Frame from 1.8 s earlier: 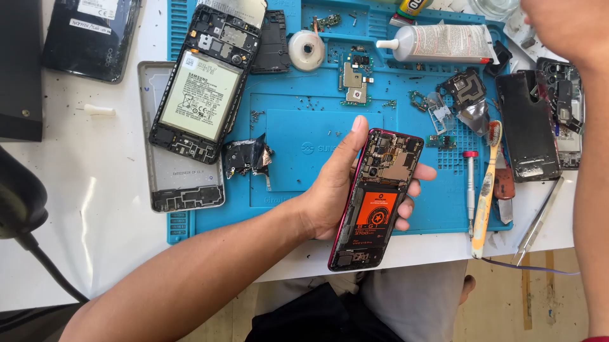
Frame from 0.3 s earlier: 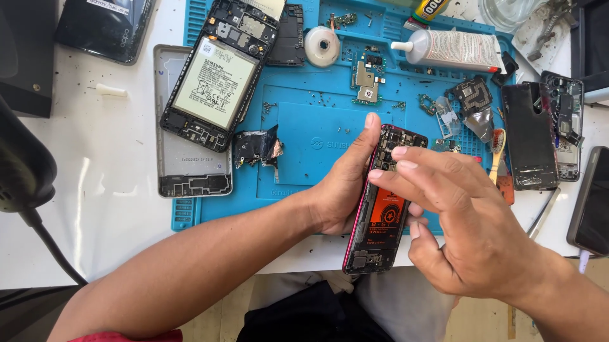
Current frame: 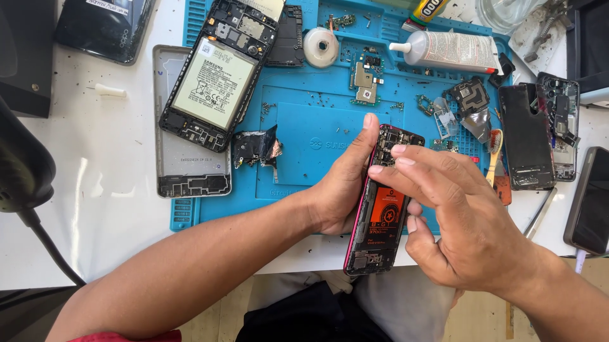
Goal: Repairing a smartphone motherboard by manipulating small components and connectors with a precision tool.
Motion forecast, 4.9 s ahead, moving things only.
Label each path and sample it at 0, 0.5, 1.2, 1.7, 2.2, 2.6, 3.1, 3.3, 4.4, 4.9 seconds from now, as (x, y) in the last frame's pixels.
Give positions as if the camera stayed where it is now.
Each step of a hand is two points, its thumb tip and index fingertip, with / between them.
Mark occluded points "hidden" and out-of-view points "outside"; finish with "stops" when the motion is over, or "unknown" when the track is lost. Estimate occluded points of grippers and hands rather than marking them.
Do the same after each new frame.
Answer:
opened red smartphone with orange battery: (383, 200) (385, 201) (385, 205) (388, 207) (388, 209) stops
left hand: (367, 116)/(426, 173) (368, 116)/(425, 176) (372, 120)/(425, 186) (377, 119)/(416, 181) (379, 124)/(445, 179) (378, 123)/(434, 185) (384, 126)/(436, 187) (385, 127)/(436, 187) (384, 124)/(440, 174) (386, 126)/(447, 176)
right hand: (418, 214)/(406, 164) (421, 217)/(414, 170) (422, 203)/(418, 156) (428, 219)/(400, 194) (433, 200)/(420, 164) (505, 134)/(549, 60) (572, 25)/(606, 26) (572, 18)/(602, 17) (430, 210)/(421, 184) (432, 209)/(418, 188)

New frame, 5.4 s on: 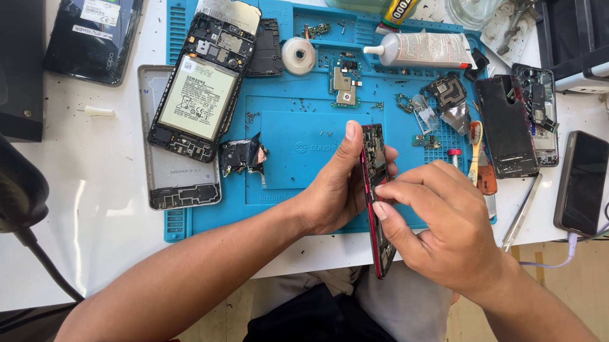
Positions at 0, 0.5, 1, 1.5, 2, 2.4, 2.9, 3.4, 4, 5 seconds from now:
thin button flex cable strip: hidden hidden (383, 203) (383, 207) (382, 208) (384, 208) (387, 208) (389, 207) (394, 204) (400, 198)
left hand: (346, 124)/(396, 158) (367, 152)/(393, 154) (361, 146)/(395, 155) (357, 146)/(399, 158) (356, 146)/(399, 159) (357, 147)/(400, 160) (359, 148)/(401, 160) (361, 147)/(399, 160) (364, 147)/(397, 162) (348, 133)/(401, 159)
right hand: (382, 202)/(384, 193) (399, 208)/(406, 215) (399, 210)/(402, 215) (396, 213)/(401, 220) (397, 215)/(401, 221) (399, 217)/(405, 222) (403, 217)/(408, 222) (407, 215)/(411, 221) (411, 215)/(415, 220) (413, 207)/(413, 224)

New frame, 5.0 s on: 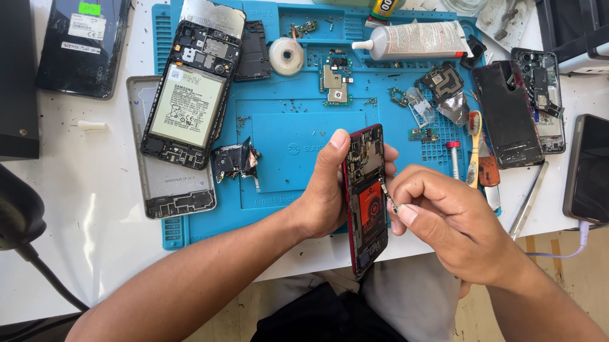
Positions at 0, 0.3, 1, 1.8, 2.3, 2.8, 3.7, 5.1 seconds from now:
thin button flex cable strip: (390, 198) (390, 198) (404, 213) (426, 221) (433, 211) (444, 211) (435, 204) (423, 202)
left hand: (336, 134)/(394, 156) (333, 132)/(396, 159) (336, 125)/(408, 166) (355, 135)/(424, 185) (350, 129)/(422, 186) (352, 130)/(424, 186) (351, 129)/(425, 184) (334, 116)/(416, 167)
right hand: (403, 207)/(405, 223) (404, 207)/(403, 223) (416, 222)/(417, 231) (434, 235)/(435, 241) (437, 229)/(436, 235) (456, 224)/(444, 235) (439, 215)/(444, 216) (426, 212)/(429, 220)

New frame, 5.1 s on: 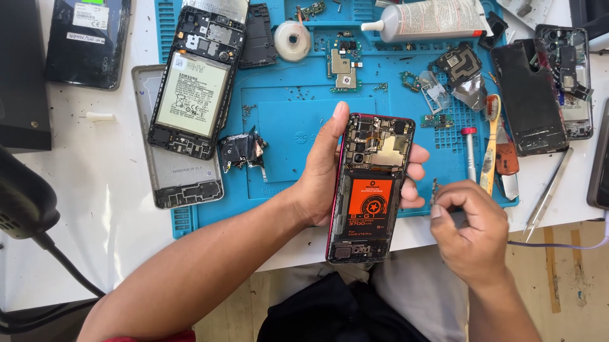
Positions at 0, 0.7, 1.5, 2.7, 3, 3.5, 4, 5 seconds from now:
opened red smartphone with orange battery: (370, 188) (357, 169) (206, 115) (200, 83) (201, 85) (205, 80) (198, 86) (198, 86)
thin button flex cable strip: (434, 193) (443, 197) (440, 195) (443, 197) (440, 197) (442, 197) (438, 199) (438, 212)
left hand: (339, 104)/(426, 157) (376, 113)/(400, 130) (224, 58)/(223, 65) (236, 73)/outside (236, 73)/(169, 4) (249, 53)/outside (432, 206)/(442, 196) (439, 208)/(453, 201)
right hand: (437, 204)/(440, 212) (445, 209)/(442, 214) (442, 210)/(440, 212) (444, 212)/(442, 212) (441, 212)/(440, 213) (443, 212)/(440, 214) (444, 208)/(439, 211) (446, 221)/(435, 230)

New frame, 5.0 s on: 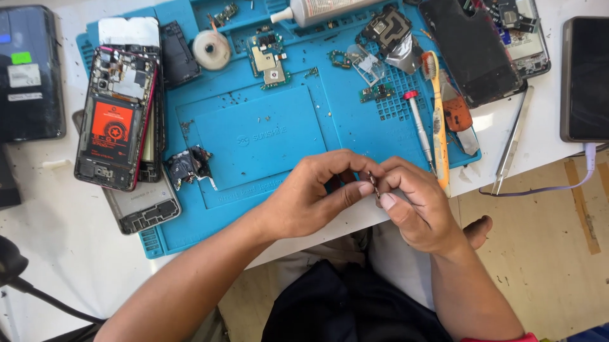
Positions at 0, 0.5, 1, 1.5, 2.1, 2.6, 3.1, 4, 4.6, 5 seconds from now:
thin button flex cable strip: (375, 185) (373, 186) (375, 183) (377, 180) (384, 177) (383, 178) (385, 177) (383, 183) stops
left hand: (369, 183)/(381, 173) (371, 186)/(374, 186) (375, 196)/(375, 191) (372, 196)/(374, 190) (374, 192)/(381, 185) (372, 192)/(379, 190) (369, 186)/(376, 190) (363, 184)/(367, 192) stops
right hand: (386, 193)/(383, 203) (384, 194)/(382, 205) (381, 193)/(381, 199) (382, 190)/(383, 196) (382, 186)/(384, 191) (382, 189)/(383, 195) (381, 187)/(382, 194) (373, 195)/(378, 200) stops

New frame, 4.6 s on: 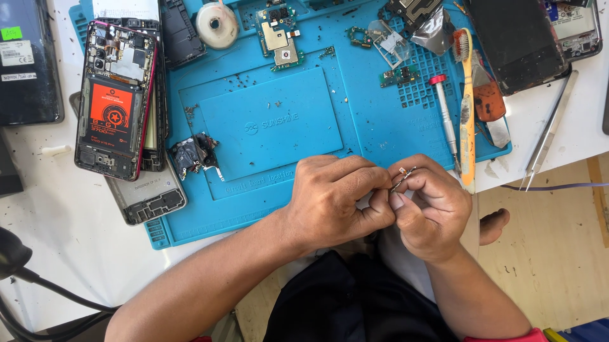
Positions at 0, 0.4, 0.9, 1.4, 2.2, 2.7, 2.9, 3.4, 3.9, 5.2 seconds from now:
left hand: (379, 182)/(389, 188) (376, 181)/(389, 186) (377, 184)/(388, 188) (375, 183)/(386, 187) (368, 175)/(376, 178) (370, 178)/(379, 179) (372, 177)/(380, 180) (377, 181)/(381, 187) (382, 184)/(382, 188) (369, 178)/(377, 182)

